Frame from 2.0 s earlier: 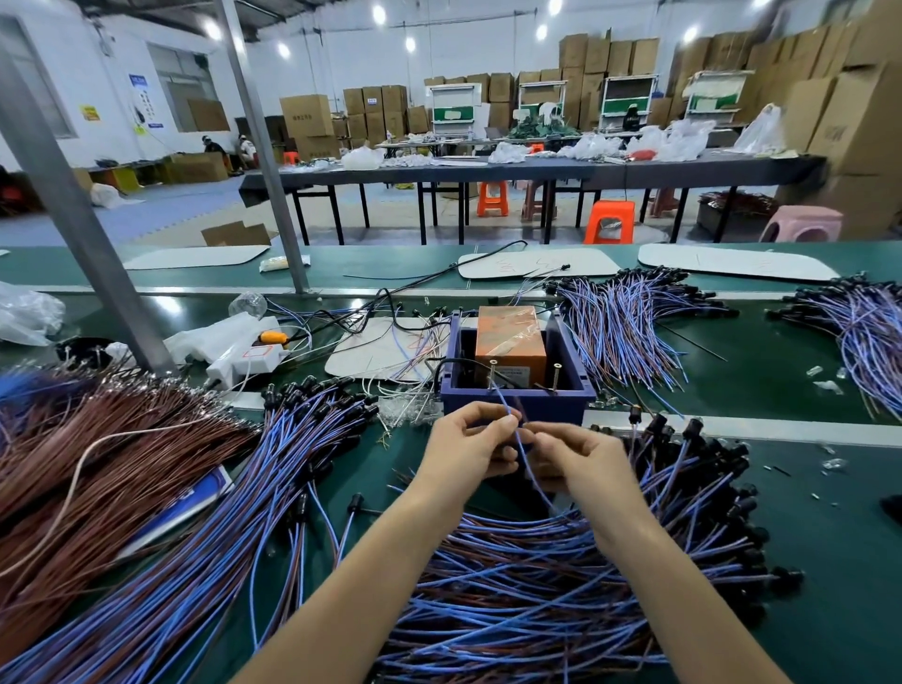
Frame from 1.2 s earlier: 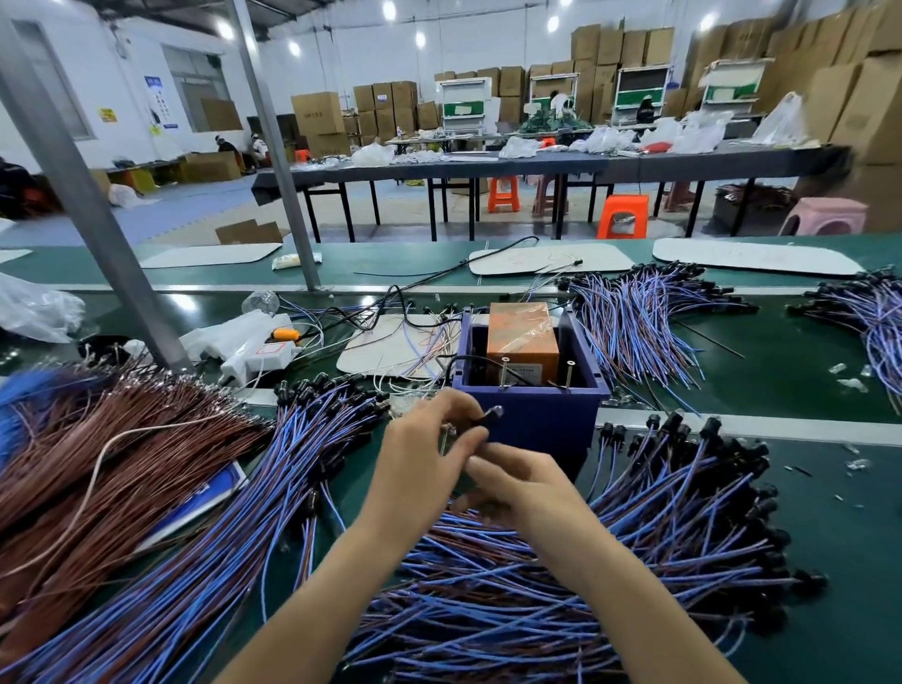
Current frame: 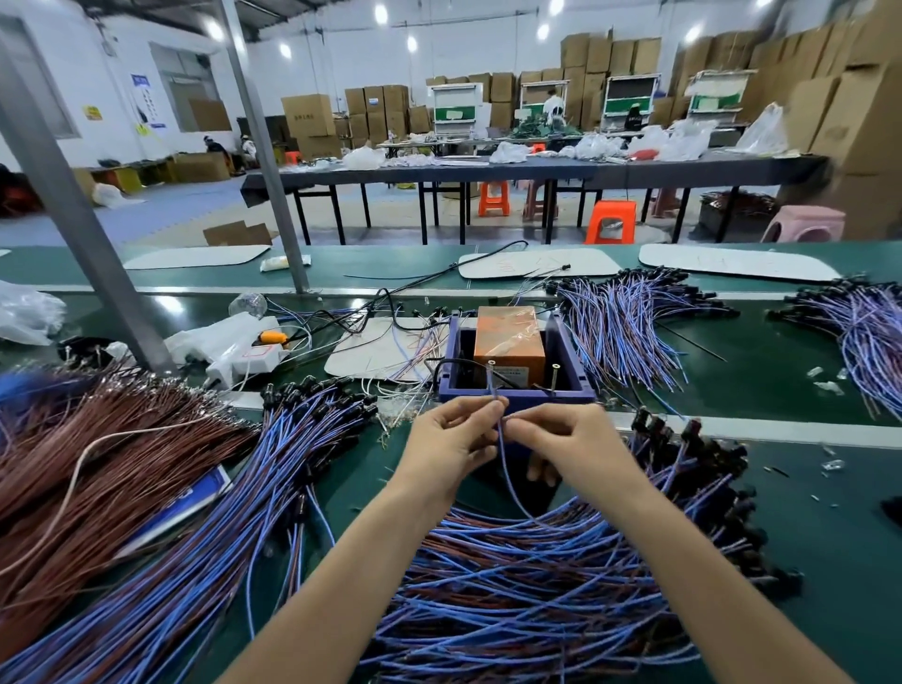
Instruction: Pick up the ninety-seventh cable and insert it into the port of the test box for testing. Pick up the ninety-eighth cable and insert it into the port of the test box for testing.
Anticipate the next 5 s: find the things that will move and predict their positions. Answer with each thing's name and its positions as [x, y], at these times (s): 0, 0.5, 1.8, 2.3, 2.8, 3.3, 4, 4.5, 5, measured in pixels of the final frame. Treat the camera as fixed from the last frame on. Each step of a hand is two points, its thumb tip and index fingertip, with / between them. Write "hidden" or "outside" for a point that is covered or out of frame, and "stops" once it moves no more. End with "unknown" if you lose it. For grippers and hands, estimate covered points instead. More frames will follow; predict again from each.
blue and brown cable with black lamp socket: hidden hidden hidden hidden hidden [335, 525] [588, 495] [558, 413] [547, 508]
left hand: [505, 409]/[507, 407] [503, 400]/[506, 404] [511, 406]/[515, 410] [343, 444]/[331, 442] [320, 485]/[334, 451] [420, 427]/[424, 400] [445, 495]/[457, 493] [552, 416]/[568, 408] [541, 414]/[569, 436]
right hand: [503, 425]/[501, 432] [530, 425]/[521, 431] [566, 429]/[554, 432] [481, 472]/[466, 473] [491, 481]/[476, 489] [469, 445]/[451, 451] [708, 362]/[703, 368] [703, 314]/[695, 366] [563, 402]/[552, 404]

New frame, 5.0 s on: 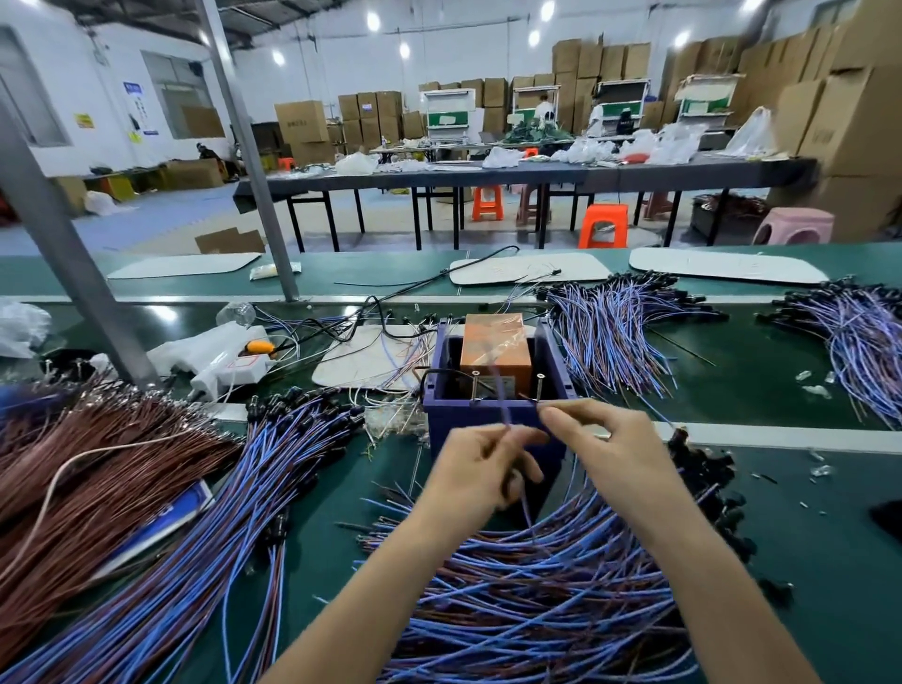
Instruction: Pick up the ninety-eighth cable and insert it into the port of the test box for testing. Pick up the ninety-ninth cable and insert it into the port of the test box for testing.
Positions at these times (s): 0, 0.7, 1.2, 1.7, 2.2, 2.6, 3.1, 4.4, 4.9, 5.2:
blue and brown cable with black lamp socket: [530, 523] [519, 595] [521, 577] [540, 567] [539, 566] [500, 584] hidden hidden hidden hidden
blue and brown cable with black lamp socket: hidden hidden hidden hidden hidden hidden hidden [559, 471] [548, 514] [542, 524]
left hand: [525, 426]/[552, 448] [528, 415]/[538, 417] [486, 421]/[494, 427] [479, 422]/[487, 425] [474, 423]/[482, 426] [503, 422]/[522, 415] [353, 454]/[375, 437] [425, 515]/[435, 524] [466, 458]/[470, 448] [486, 427]/[490, 429]
right hand: [545, 413]/[534, 416] [518, 425]/[502, 449] [537, 427]/[514, 439] [554, 420]/[531, 427] [546, 428]/[538, 426] [525, 394]/[491, 451] [746, 361]/[690, 370] [663, 402]/[683, 388] [491, 456]/[483, 419] [484, 445]/[484, 443]

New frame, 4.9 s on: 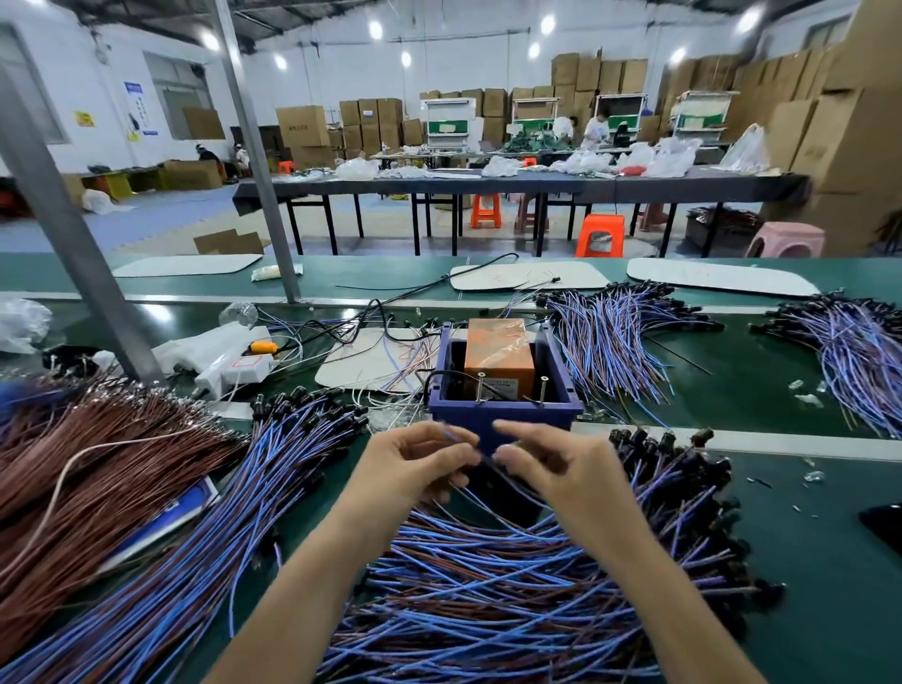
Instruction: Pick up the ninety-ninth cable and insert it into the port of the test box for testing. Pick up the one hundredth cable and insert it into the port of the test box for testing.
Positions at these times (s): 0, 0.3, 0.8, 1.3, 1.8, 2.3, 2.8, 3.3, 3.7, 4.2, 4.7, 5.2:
blue and brown cable with black lamp socket: hidden hidden hidden hidden hidden [280, 543] [552, 491] [554, 510] [550, 525] stops
left hand: [474, 455]/[477, 446] [492, 427]/[496, 429] [485, 418]/[499, 422] [486, 417]/[498, 421] [340, 467]/[332, 441] [362, 468]/[362, 464] [463, 528]/[472, 533] [468, 490]/[483, 482] [495, 434]/[507, 439] [484, 421]/[500, 427] [479, 420]/[494, 426] [472, 427]/[487, 431]
right hand: [497, 454]/[490, 418] [489, 443]/[490, 442] [545, 441]/[541, 440] [541, 436]/[536, 435] [487, 492]/[478, 503] [464, 476]/[453, 490] [630, 401]/[610, 413] [528, 438]/[536, 400] [506, 455]/[497, 452] [538, 440]/[531, 443] [537, 440]/[528, 444] [541, 446]/[532, 449]

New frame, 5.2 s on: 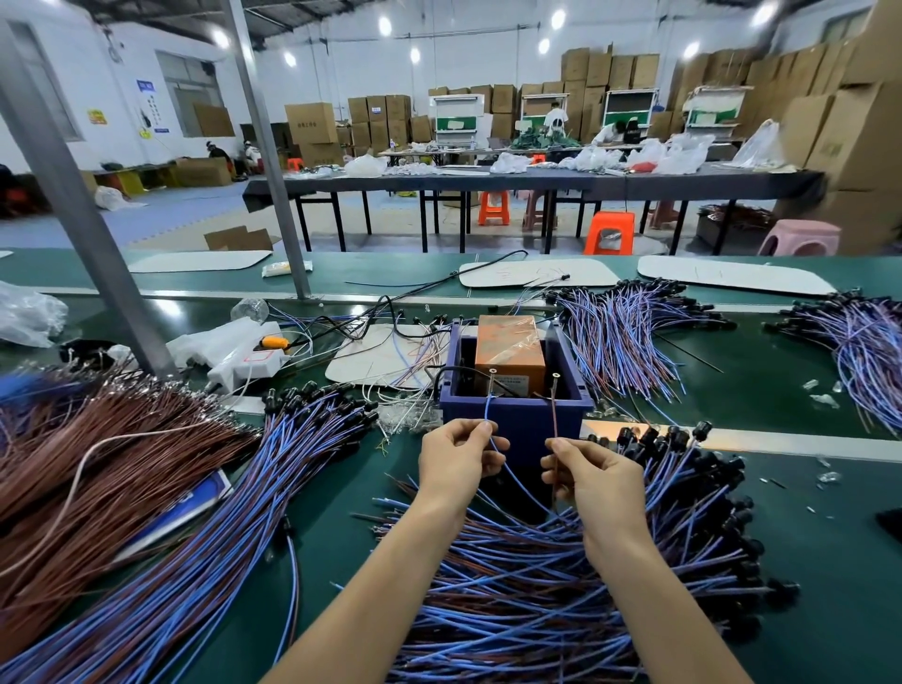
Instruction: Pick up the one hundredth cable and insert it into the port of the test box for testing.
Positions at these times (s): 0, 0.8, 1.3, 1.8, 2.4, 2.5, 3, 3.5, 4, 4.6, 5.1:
blue and brown cable with black lamp socket: hidden [287, 506] [283, 513] [526, 439] [571, 452] [573, 450] [549, 528] [552, 518] [559, 519] [566, 519] [568, 518]
left hand: [483, 423]/[498, 427] [360, 438]/[357, 419] [340, 444]/[344, 423] [473, 478]/[474, 446] [496, 567]/[504, 527] [485, 551]/[503, 525] [459, 523]/[477, 518] [464, 467]/[428, 396] [497, 433]/[512, 433] [510, 427]/[525, 429] [507, 423]/[520, 425]
right hand: [552, 443]/[544, 445] [496, 483]/[494, 489] [488, 467]/[475, 477] [522, 427]/[502, 426] [596, 414]/[577, 419] [600, 410]/[583, 413] [462, 499]/[436, 456] [471, 483]/[459, 470] [546, 446]/[533, 447] [576, 445]/[563, 432] [581, 442]/[569, 431]

